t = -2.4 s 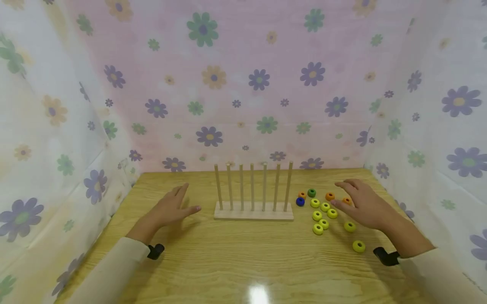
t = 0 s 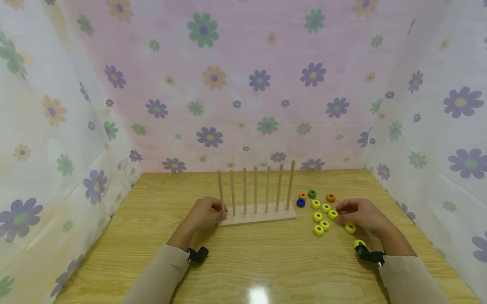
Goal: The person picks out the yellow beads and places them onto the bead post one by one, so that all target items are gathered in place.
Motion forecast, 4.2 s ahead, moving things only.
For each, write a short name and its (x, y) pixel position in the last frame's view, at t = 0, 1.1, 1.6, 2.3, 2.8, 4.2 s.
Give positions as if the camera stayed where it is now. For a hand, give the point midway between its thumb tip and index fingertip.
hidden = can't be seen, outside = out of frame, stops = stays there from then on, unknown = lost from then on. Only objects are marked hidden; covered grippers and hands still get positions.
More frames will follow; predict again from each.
yellow bead: (333, 215) (333, 212) (334, 208) (326, 195) (321, 186) (297, 170)
right hand: (340, 215) (338, 215) (337, 209) (330, 197) (324, 189) (301, 173)

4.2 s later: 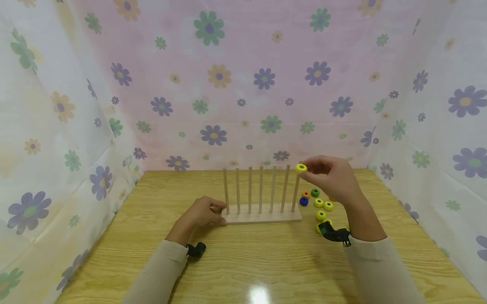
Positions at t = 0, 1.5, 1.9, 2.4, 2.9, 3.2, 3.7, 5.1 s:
yellow bead: (301, 168) (258, 161) (248, 161) (237, 162) (229, 163) (227, 165) stops
right hand: (306, 171) (262, 163) (252, 163) (242, 164) (233, 165) (231, 166) stops

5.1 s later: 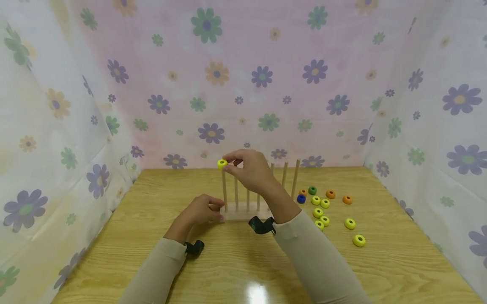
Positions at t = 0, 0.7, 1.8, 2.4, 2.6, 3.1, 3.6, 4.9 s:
yellow bead: (222, 164) (222, 164) (226, 210) stops
right hand: (226, 165) (227, 166) (227, 166) (231, 169) (233, 172) (243, 181) (257, 189) (309, 186)

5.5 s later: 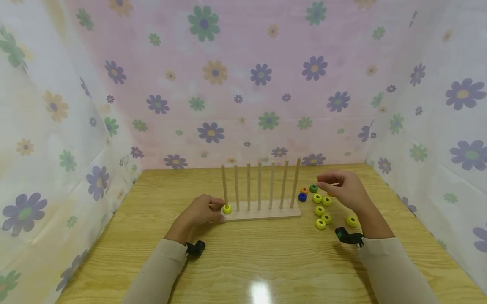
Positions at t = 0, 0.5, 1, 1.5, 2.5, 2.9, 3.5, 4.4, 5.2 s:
yellow bead: (327, 201) (327, 201) (327, 201) (327, 201) (327, 201) (327, 199) (326, 196) (326, 189) (325, 178)
right hand: (322, 182) (327, 187) (329, 193) (329, 197) (328, 201) (329, 200) (329, 196) (328, 189) (329, 178)

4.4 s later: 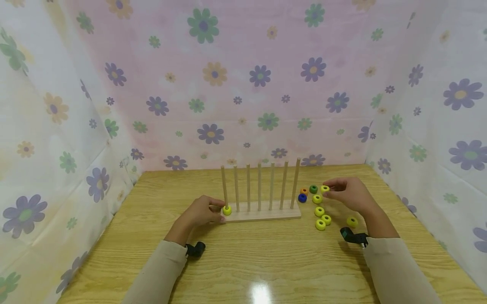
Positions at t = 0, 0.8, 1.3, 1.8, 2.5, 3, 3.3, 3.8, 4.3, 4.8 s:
yellow bead: (325, 189) (325, 178) (325, 172) (323, 169) (313, 163) (309, 159) (303, 157) (291, 156) (280, 155) (269, 156)
right hand: (327, 190) (329, 179) (328, 173) (326, 169) (317, 164) (312, 160) (307, 158) (294, 157) (284, 157) (272, 158)

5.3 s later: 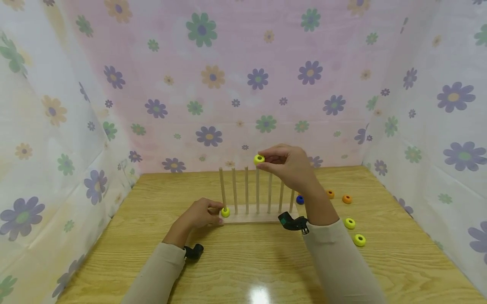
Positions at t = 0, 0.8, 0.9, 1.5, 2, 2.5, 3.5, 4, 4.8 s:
yellow bead: (259, 159) (245, 162) (243, 161) (234, 164) (229, 163) (225, 164) (222, 164) stops
right hand: (262, 160) (247, 163) (245, 163) (237, 166) (231, 165) (228, 166) stops

